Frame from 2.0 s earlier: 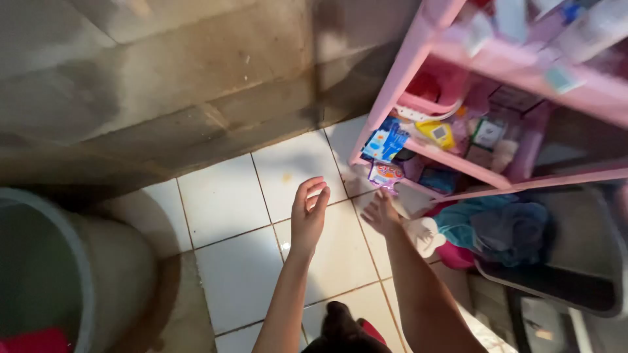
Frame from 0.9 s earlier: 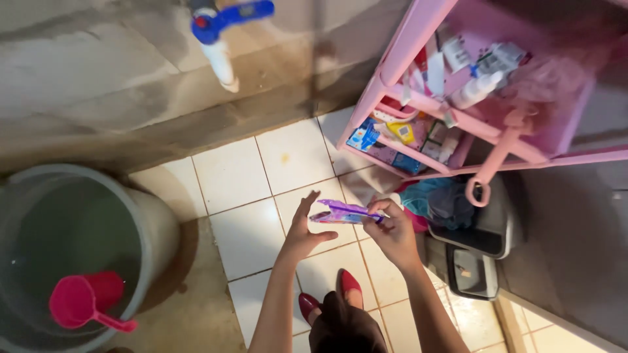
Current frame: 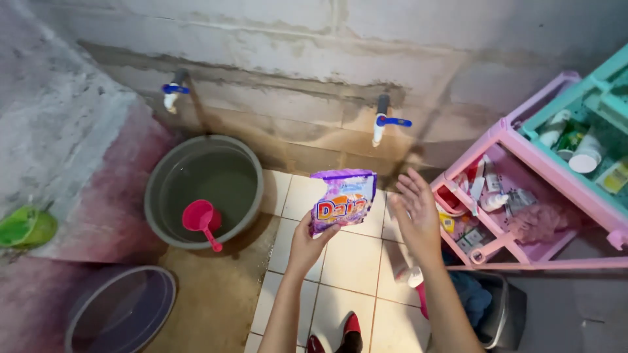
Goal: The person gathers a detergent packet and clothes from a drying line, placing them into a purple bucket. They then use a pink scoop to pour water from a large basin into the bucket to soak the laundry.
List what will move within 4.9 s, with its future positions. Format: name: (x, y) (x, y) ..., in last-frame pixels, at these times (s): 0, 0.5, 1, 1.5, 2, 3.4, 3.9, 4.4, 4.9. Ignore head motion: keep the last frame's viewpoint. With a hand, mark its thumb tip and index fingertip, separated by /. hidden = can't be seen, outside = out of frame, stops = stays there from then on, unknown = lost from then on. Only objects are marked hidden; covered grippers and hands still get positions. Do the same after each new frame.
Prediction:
purple Daia detergent packet: (343, 200) (287, 209) (215, 254) (147, 300) (40, 331) outside outside outside outside
left hand: (338, 226)/(331, 212) (292, 244)/(282, 225) (228, 292)/(210, 268) (160, 344)/(131, 342) outside outside outside unknown
right hand: (391, 198)/(410, 170) (312, 231)/(318, 197) (241, 258)/(236, 252) (176, 296)/(172, 287) (78, 322)/(75, 316) unknown

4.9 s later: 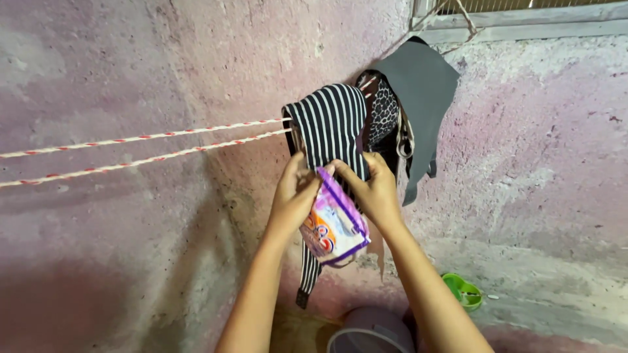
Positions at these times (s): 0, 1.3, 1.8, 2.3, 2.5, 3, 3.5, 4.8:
purple Daia detergent packet: (332, 222) (310, 178) (310, 191) (317, 196) (315, 196) (308, 195) (305, 198) (359, 324)
bunch of bras with a striped one on top: (332, 137) (369, 180) (349, 156) (374, 158) (351, 138) (393, 107) (521, 221) (371, 239)
left hand: (321, 175)/(309, 152) (277, 128)/(287, 126) (288, 141)/(301, 150) (300, 146)/(312, 154) (299, 147)/(310, 157) (292, 146)/(303, 151) (280, 149)/(294, 152) (359, 249)/(352, 269)
right hand: (339, 166)/(344, 160) (338, 112)/(373, 117) (340, 77)/(350, 95) (348, 96)/(370, 105) (350, 66)/(353, 73) (456, 94)/(473, 75) (525, 215)/(537, 189) (377, 205)/(378, 203)

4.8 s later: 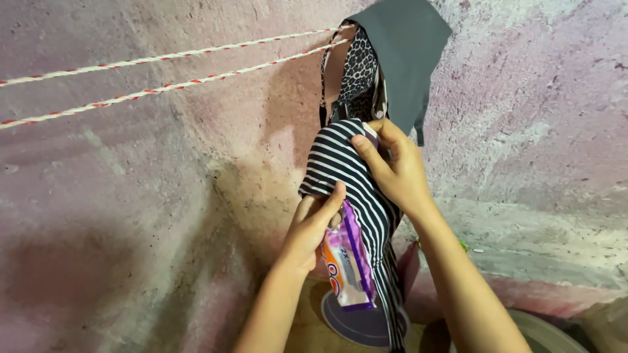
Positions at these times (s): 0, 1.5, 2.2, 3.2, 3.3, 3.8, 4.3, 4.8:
purple Daia detergent packet: (346, 258) (368, 280) (350, 273) (297, 259) (293, 245) (300, 224) (294, 207) (293, 207)
bunch of bras with a striped one on top: (351, 181) (392, 182) (364, 192) (318, 195) (316, 185) (321, 170) (316, 168) (312, 177)
gray bra: (407, 59) (407, 59) (407, 59) (380, 83) (377, 84) (380, 93) (380, 93) (385, 95)
left hand: (341, 186)/(336, 207) (361, 198)/(389, 202) (317, 195)/(352, 201) (308, 183)/(303, 178) (304, 168)/(298, 159) (312, 150)/(307, 143) (298, 135)/(290, 126) (290, 132)/(294, 137)
right hand: (357, 137)/(358, 137) (401, 118)/(379, 135) (374, 141)/(352, 136) (375, 23)/(410, 4) (373, 23)/(404, 16) (356, 32)/(389, 30) (366, 46)/(390, 42) (383, 21)/(389, 17)

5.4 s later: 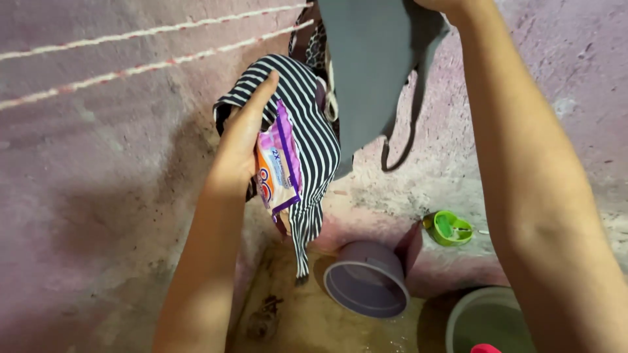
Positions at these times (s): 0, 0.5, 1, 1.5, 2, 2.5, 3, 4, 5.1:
purple Daia detergent packet: (278, 162) (283, 169) (292, 206) (314, 251) (323, 259) (325, 262) (324, 261) (272, 143) (262, 112)
bunch of bras with a striped one on top: (297, 132) (303, 123) (315, 148) (339, 197) (348, 203) (350, 210) (348, 205) (320, 145) (308, 117)
gray bra: (371, 64) (377, 93) (377, 93) (377, 93) (377, 93) (377, 93) (377, 93) (377, 93) (368, 71)
left hand: (270, 76)/(273, 84) (283, 80)/(286, 82) (306, 118)/(303, 110) (338, 172)/(341, 160) (347, 185)/(352, 177) (346, 189)/(349, 181) (344, 184)/(344, 174) (284, 58)/(277, 71) (270, 22)/(285, 37)
right hand: outside (357, 31)/(363, 22) (336, 146)/(330, 116) (359, 193)/(360, 160) (370, 200)/(368, 172) (370, 202)/(367, 179) (369, 201)/(366, 176) (357, 63)/(361, 42) (344, 33)/(371, 22)

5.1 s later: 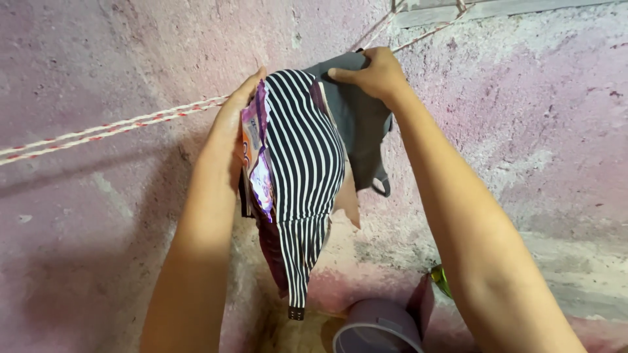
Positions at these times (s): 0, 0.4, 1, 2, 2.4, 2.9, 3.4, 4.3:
purple Daia detergent packet: (256, 155) (265, 152) (267, 155) (296, 329) outside outside outside outside
bunch of bras with a striped one on top: (302, 157) (310, 153) (310, 167) (292, 246) (301, 290) (314, 301) (311, 300) (308, 302)
gray bra: (355, 113) (351, 69) (352, 82) (346, 244) (348, 306) stops
left hand: (259, 71)/(276, 83) (272, 67)/(287, 80) (276, 62)/(289, 68) (306, 252)/(304, 241) (334, 309)/(328, 283) (347, 318)/(343, 301) (343, 310)/(340, 298) (341, 310)/(336, 297)
right hand: (333, 75)/(358, 64) (347, 36)/(355, 18) (327, 64)/(340, 50) (368, 274)/(356, 234) (362, 313)/(343, 276) (376, 321)/(347, 281) (374, 310)/(366, 268) (380, 287)/(379, 259)

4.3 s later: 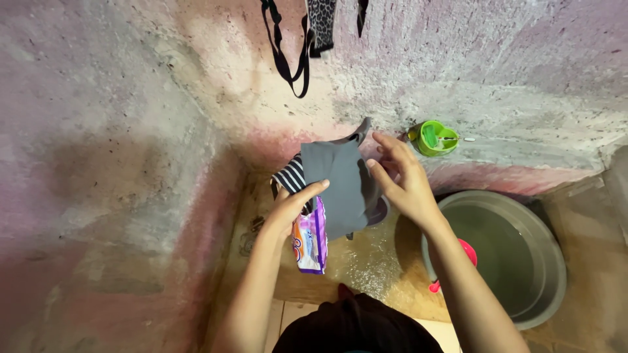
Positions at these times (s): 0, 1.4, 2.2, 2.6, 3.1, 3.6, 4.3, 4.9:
purple Daia detergent packet: (309, 236) (311, 219) (311, 205) (320, 154) (305, 60) outside outside outside
bunch of bras with a striped one on top: (290, 177) (286, 161) (285, 143) (285, 54) outside outside outside outside
gray bra: (339, 183) (335, 168) (341, 154) (373, 83) (377, 25) outside outside outside
bunch of black and cream bras: (362, 15) (362, 15) (362, 15) (362, 15) (362, 15) (362, 15) outside outside
left hand: (325, 186)/(320, 173) (323, 165)/(318, 152) (327, 147)/(320, 132) (351, 56)/(344, 35) outside outside outside outside
right hand: (371, 165)/(374, 135) (366, 154)/(371, 123) (372, 142)/(377, 108) (409, 69)/(433, 10) outside outside outside outside

